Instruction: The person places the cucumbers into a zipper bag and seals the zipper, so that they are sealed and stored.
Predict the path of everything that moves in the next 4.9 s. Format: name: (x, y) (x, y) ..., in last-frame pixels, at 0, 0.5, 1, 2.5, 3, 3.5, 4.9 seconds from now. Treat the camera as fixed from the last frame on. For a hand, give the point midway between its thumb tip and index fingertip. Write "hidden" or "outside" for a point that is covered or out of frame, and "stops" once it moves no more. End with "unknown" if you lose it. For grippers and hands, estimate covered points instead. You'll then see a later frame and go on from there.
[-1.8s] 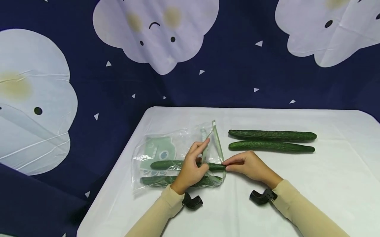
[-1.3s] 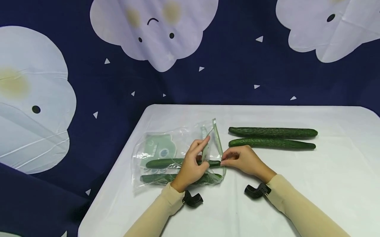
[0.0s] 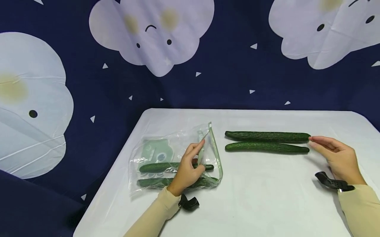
green cucumber: (267, 147) (268, 147) (269, 147) (263, 142) (242, 149) (236, 154) (200, 155)
right hand: (310, 141) (300, 149) (298, 150) (298, 145) (273, 148) (263, 153) (224, 151)

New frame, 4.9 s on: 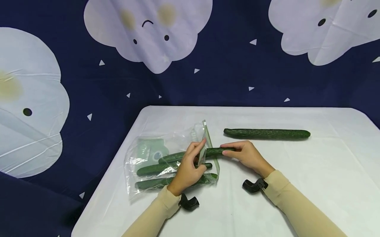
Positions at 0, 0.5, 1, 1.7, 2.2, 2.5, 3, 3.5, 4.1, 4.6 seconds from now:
green cucumber: (199, 154) (199, 156) (194, 157) (182, 158) (172, 159) stops
green cucumber: (267, 134) (267, 134) (267, 134) (267, 134) (267, 134) (267, 134) (267, 134) (267, 133) (267, 134) (255, 135)
right hand: (222, 150) (223, 154) (236, 149) (222, 151) (210, 151) (224, 147) (298, 126) (291, 133) (290, 135) (278, 135)

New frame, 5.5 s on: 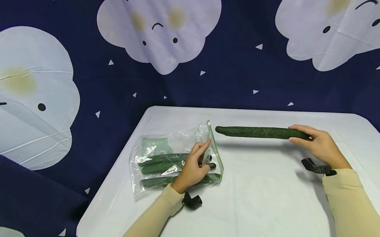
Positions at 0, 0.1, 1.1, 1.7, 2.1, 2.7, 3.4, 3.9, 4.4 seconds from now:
green cucumber: (264, 132) (261, 135) (208, 143) (198, 146) (197, 147) (197, 147) (192, 148) stops
right hand: (290, 134) (288, 135) (231, 142) (220, 143) (238, 139) (239, 139) (225, 140) (231, 142) (231, 140)

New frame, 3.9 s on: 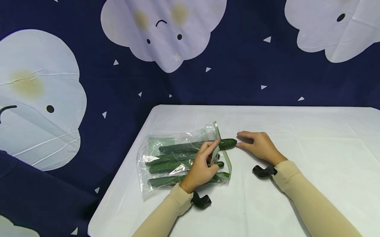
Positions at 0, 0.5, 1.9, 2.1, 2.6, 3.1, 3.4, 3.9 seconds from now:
green cucumber: (198, 146) (197, 146) (182, 149) stops
left hand: (218, 152) (218, 151) (219, 152) (219, 151) (233, 168) (232, 174) (229, 164) (218, 123)
right hand: (239, 140) (238, 138) (224, 133) (222, 127) (216, 128) (221, 130) stops

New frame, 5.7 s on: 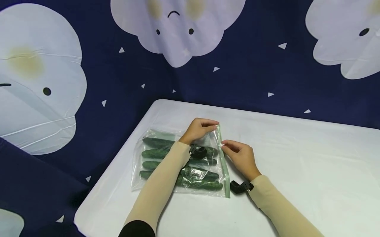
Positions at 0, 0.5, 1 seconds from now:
right hand: (222, 145) (222, 154) (227, 182)

